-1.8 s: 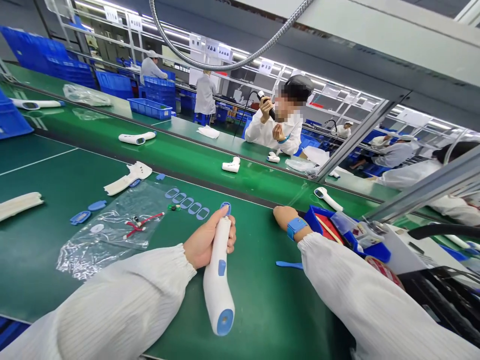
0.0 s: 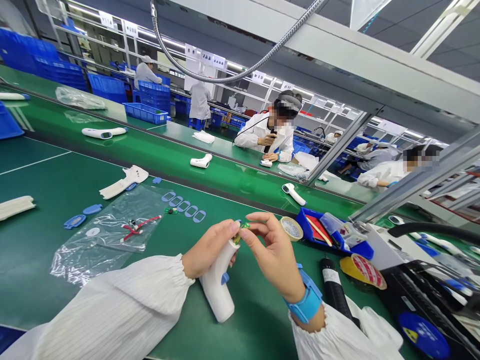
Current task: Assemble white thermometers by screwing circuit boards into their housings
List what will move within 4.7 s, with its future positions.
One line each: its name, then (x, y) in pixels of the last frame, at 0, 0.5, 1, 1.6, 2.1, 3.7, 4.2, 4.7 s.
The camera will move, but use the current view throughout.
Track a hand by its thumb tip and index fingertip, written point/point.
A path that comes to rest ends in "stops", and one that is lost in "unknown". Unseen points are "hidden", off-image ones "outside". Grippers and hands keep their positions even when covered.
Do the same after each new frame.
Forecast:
white thermometer with blue trigger: (217, 280) (219, 279) (218, 281) (222, 258) (216, 231) hidden hidden hidden
left hand: (239, 222)/(236, 239) (241, 225)/(243, 248) (244, 227)/(241, 249) (224, 205)/(236, 237) (216, 182)/(225, 207) unknown
right hand: (242, 230)/(245, 223) (245, 229)/(226, 230) (244, 240)/(224, 229) (227, 232)/(210, 254) (224, 222)/(209, 233) unknown

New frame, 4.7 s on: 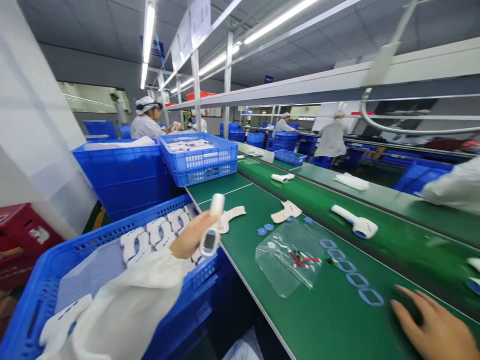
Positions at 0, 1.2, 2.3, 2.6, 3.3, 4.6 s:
white thermometer body with circuit board: (213, 226) outside outside outside outside outside
left hand: (222, 214)/(222, 216) (454, 304)/(459, 339) (466, 318)/(453, 351) (461, 312)/(453, 350) (437, 290)/(454, 330) (476, 317)/outside
right hand: (387, 291)/(388, 290) outside outside outside outside outside

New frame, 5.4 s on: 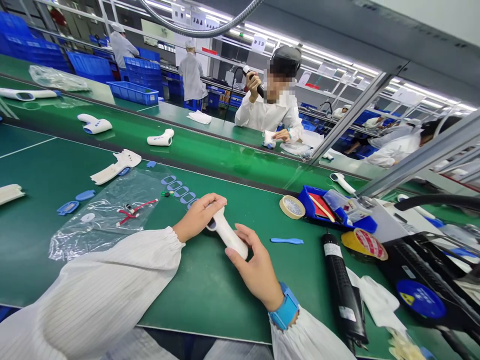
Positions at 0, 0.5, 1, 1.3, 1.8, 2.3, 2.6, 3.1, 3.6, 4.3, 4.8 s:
white thermometer body with circuit board: (227, 233) (224, 240) (222, 238) (223, 240) (224, 239) (225, 241) (227, 241) (236, 239) (238, 247) stops
black electric screwdriver: (342, 288) (342, 288) (342, 288) (342, 288) (342, 288) (342, 288) (342, 288) (342, 288) (344, 289) (449, 250) (351, 232)
left hand: (225, 200)/(226, 206) (228, 215)/(228, 215) (227, 217)/(227, 216) (226, 218)/(227, 216) (229, 226)/(228, 219) (230, 227)/(228, 225) (231, 227)/(228, 226) (243, 249)/(246, 216) (258, 289)/(262, 267) (260, 283)/(260, 261) (259, 283)/(260, 261)
right hand: (230, 248)/(235, 226) (228, 257)/(228, 245) (227, 251)/(225, 254) (229, 264)/(225, 261) (232, 247)/(229, 253) (231, 249)/(230, 251) (236, 236)/(235, 232) (241, 257)/(248, 226) (380, 289)/(339, 267) outside/(411, 207) (404, 245)/(325, 211)

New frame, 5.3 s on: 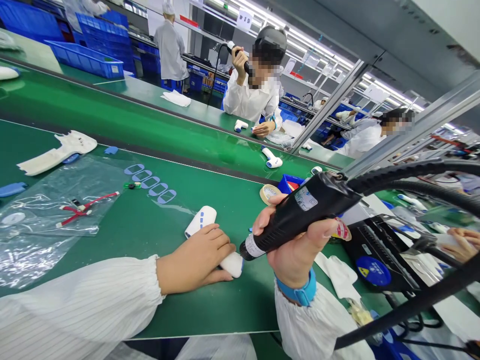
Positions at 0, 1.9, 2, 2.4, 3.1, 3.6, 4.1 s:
white thermometer body with circuit board: (211, 240) hidden (205, 206) (237, 165) (201, 238) (195, 241) (195, 237)
black electric screwdriver: (300, 213) (323, 272) (322, 269) (325, 267) (311, 249) stops
blue plastic pry tool: (263, 229) (263, 229) (263, 229) (263, 229) (261, 229) (249, 264) hidden
blue battery cap: hidden hidden (238, 225) (239, 237) (242, 264) (238, 270) (235, 263)
right hand: (334, 222)/(278, 202) (327, 288)/(313, 276) (324, 285)/(311, 275) (341, 287)/(312, 266) (267, 233)/(265, 233) (246, 262)/(247, 265) (233, 256)/(236, 262)

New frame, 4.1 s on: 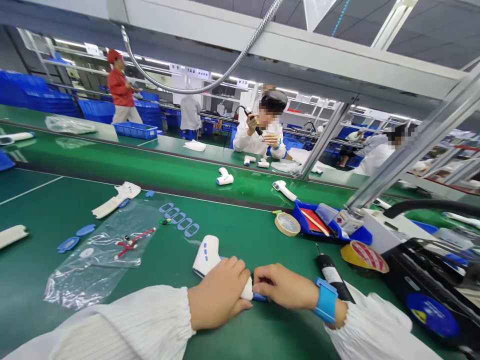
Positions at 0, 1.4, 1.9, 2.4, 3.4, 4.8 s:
white thermometer body with circuit board: (219, 268) (222, 245) (223, 265) (214, 288) (188, 283) (214, 286)
white housing half shell: hidden hidden hidden hidden (238, 286) (237, 224)
black electric screwdriver: (335, 283) (335, 283) (335, 283) (335, 283) (335, 283) (358, 320)
blue battery cap: (259, 296) (260, 297) hidden hidden (266, 268) (266, 268)
left hand: (251, 306)/(244, 282) (235, 255)/(228, 230) (239, 293)/(225, 246) (214, 327)/(215, 296) (170, 307)/(171, 293) (201, 308)/(207, 293)
right hand: (256, 288)/(260, 295) (248, 304)/(241, 282) (228, 288)/(217, 257) (219, 304)/(215, 300) (247, 303)/(246, 300) (363, 306)/(333, 302)

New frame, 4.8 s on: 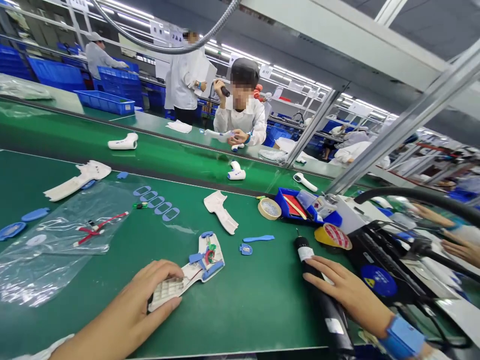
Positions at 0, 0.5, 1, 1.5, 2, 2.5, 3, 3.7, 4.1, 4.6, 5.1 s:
white thermometer body with circuit board: (191, 270) (200, 271) (208, 272) (208, 272) (192, 272) stops
black electric screwdriver: (324, 293) (382, 265) (408, 294) (383, 286) (269, 208) (253, 207) (241, 204) (275, 210) (252, 215) (250, 215) (234, 213)
left hand: (175, 293)/(182, 277) (245, 267)/(246, 248) (280, 220)/(270, 228) (241, 239)/(243, 223) (201, 288)/(213, 239) (201, 287)/(213, 239) (202, 287)/(213, 240) (203, 261)/(210, 261) (201, 251)/(209, 252) stops
right hand: (329, 281)/(303, 278) (442, 266)/(389, 228) outside/(439, 258) outside/(380, 240) (284, 213)/(256, 190) (265, 211)/(242, 195) (251, 208)/(230, 200) (287, 223)/(245, 198) (265, 219)/(237, 203) (262, 221)/(237, 203) (246, 218)/(223, 209)

